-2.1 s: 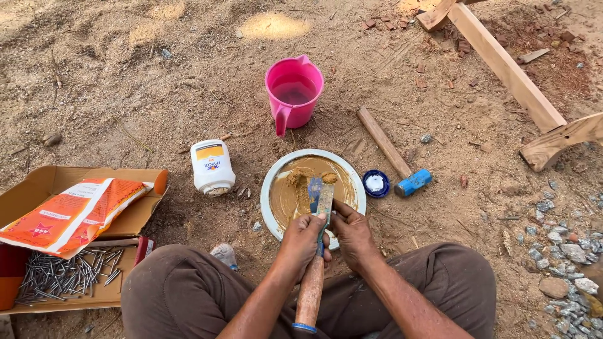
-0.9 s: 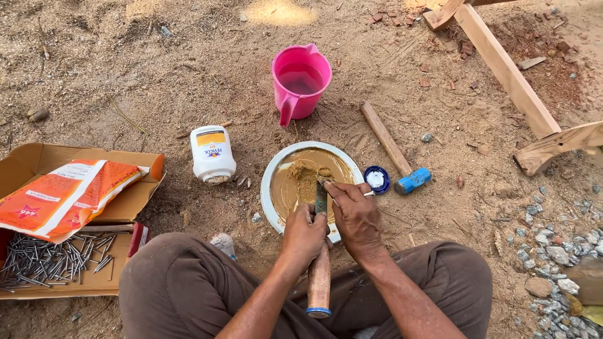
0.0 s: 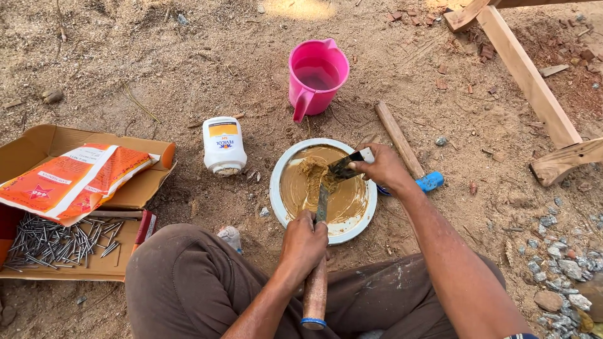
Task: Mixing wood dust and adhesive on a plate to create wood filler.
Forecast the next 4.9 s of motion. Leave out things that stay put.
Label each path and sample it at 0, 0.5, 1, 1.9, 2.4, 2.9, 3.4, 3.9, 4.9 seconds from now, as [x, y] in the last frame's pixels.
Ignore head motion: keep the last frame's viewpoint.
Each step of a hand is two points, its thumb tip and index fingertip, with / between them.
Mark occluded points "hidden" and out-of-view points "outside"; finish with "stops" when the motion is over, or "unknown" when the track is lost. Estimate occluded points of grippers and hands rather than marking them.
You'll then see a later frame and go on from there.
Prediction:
wooden-handled chisel: [318, 249] [312, 244] [318, 247] [314, 254] [313, 253] [308, 240] [309, 234] [315, 238] [351, 251]
flat metal scraper blade: [350, 164] [357, 188] [366, 183] [379, 154] [387, 154] [371, 168] [359, 201] [389, 171] [392, 169]
left hand: [321, 225]/[318, 222] [317, 216]/[317, 218] [318, 222]/[319, 215] [323, 219]/[327, 226] [324, 219]/[328, 225] [309, 210]/[312, 209] [311, 214]/[310, 205] [327, 215]/[325, 214] [350, 227]/[354, 236]
right hand: [351, 167]/[354, 158] [358, 188]/[365, 186] [364, 188]/[363, 178] [385, 159]/[366, 163] [383, 167]/[372, 164] [361, 177]/[350, 173] [368, 201]/[355, 203] [383, 181]/[381, 176] [387, 179]/[395, 188]

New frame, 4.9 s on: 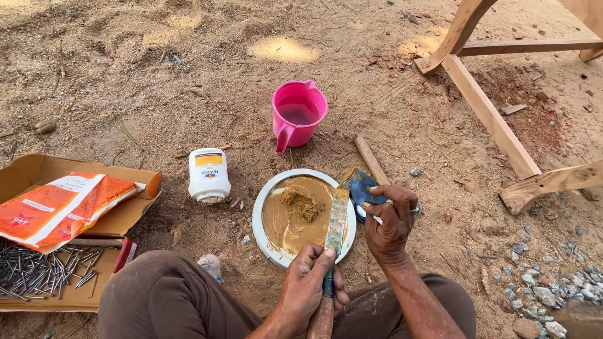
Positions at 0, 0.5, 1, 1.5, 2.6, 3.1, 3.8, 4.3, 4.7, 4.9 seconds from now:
wooden-handled chisel: [330, 273] [332, 270] [317, 268] [306, 262] [326, 270] [311, 262] [305, 261] [300, 252] [302, 252] [304, 246]
flat metal scraper blade: [366, 191] [365, 188] [362, 195] [349, 208] [367, 191] [360, 200] [359, 201] [381, 191] [352, 204] [377, 197]
left hand: [328, 248]/[333, 258] [329, 247]/[334, 257] [320, 247]/[322, 258] [310, 235]/[313, 244] [328, 246]/[330, 256] [317, 234]/[320, 243] [312, 234]/[314, 243] [306, 225]/[306, 232] [311, 232]/[308, 236] [313, 234]/[305, 233]
right hand: [362, 201]/[369, 209] [362, 200]/[372, 209] [361, 204]/[371, 212] [345, 218]/[360, 223] [363, 201]/[369, 208] [353, 210]/[364, 217] [356, 209]/[367, 215] [374, 196]/[374, 189] [349, 207]/[348, 194] [376, 195]/[375, 192]

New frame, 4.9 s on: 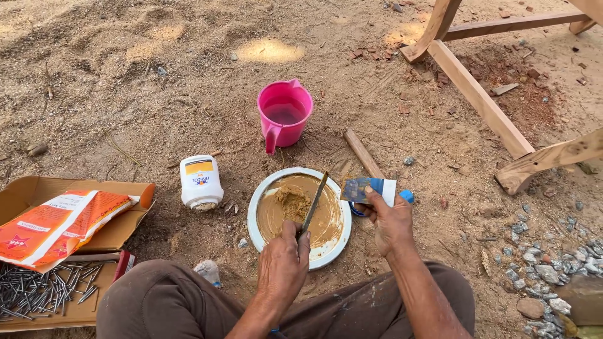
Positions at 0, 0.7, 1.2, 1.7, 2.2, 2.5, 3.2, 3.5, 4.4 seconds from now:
wooden-handled chisel: [299, 247] [292, 238] [284, 235] [288, 234] [293, 233] [244, 196] [150, 177] [150, 178] [145, 172]
flat metal scraper blade: [368, 191] [368, 188] [383, 182] [390, 185] [381, 185] [398, 179] [351, 201] [366, 192] [323, 211]
left hand: [306, 233]/[299, 234] [294, 234]/[295, 230] [296, 230]/[293, 224] [298, 231]/[294, 223] [303, 231]/[295, 224] [255, 194]/[246, 186] [152, 176]/[161, 170] [160, 172]/[163, 164] [293, 154]/[277, 131]
right hand: [368, 189]/[367, 186] [372, 188]/[370, 186] [385, 187]/[385, 182] [393, 187]/[390, 180] [389, 187]/[387, 179] [399, 184]/[402, 175] [351, 200]/[356, 193] [362, 194]/[370, 186] [329, 221]/[318, 211]

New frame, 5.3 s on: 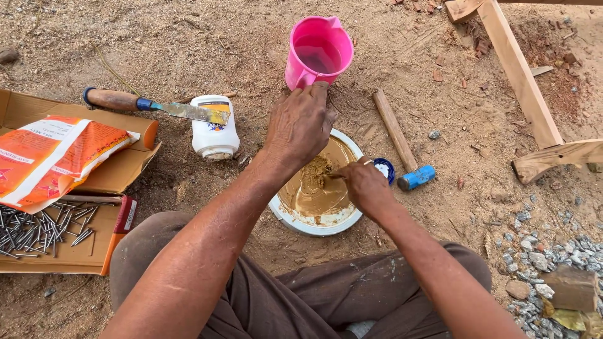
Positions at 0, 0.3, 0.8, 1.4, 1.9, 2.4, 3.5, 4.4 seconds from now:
flat metal scraper blade: [349, 170] [345, 174] [336, 162] [338, 178] [337, 152] [319, 180] [331, 147] [338, 171]
left hand: [334, 116]/[320, 85] [362, 131]/[344, 91] [355, 96]/[329, 69] [352, 93]/[325, 64] [350, 94]/[321, 64] [347, 88]/[318, 60] [341, 85]/[308, 55] [337, 84]/[306, 53]
right hand: [351, 181]/[334, 180] [346, 180]/[332, 180] [344, 176]/[334, 169] [345, 175]/[332, 181] [341, 159]/[330, 157] [331, 182]/[312, 181] [334, 148]/[334, 149] [336, 175]/[325, 180]

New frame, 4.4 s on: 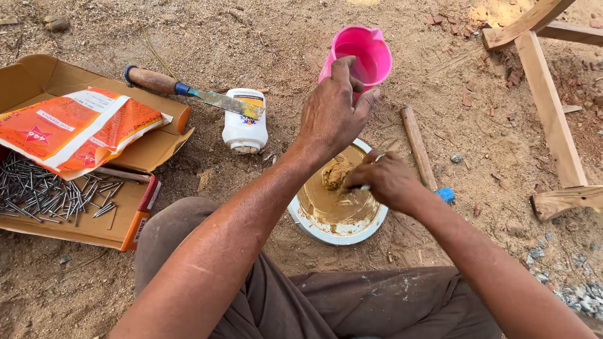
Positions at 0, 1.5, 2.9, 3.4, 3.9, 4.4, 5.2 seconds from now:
flat metal scraper blade: [358, 179] [368, 161] [356, 178] [355, 173] [359, 155] [330, 199] [362, 159]
left hand: [375, 94]/[349, 59] [383, 101]/[359, 64] [379, 104]/[359, 67] [382, 101]/[359, 62] [383, 99]/[359, 60] [378, 98]/[355, 57] [378, 104]/[357, 62]
right hand: [355, 182]/[343, 186] [369, 171]/[366, 160] [363, 176]/[345, 177] [366, 175]/[347, 173] [362, 163]/[353, 165] [335, 199]/[324, 205] [367, 163]/[351, 165]

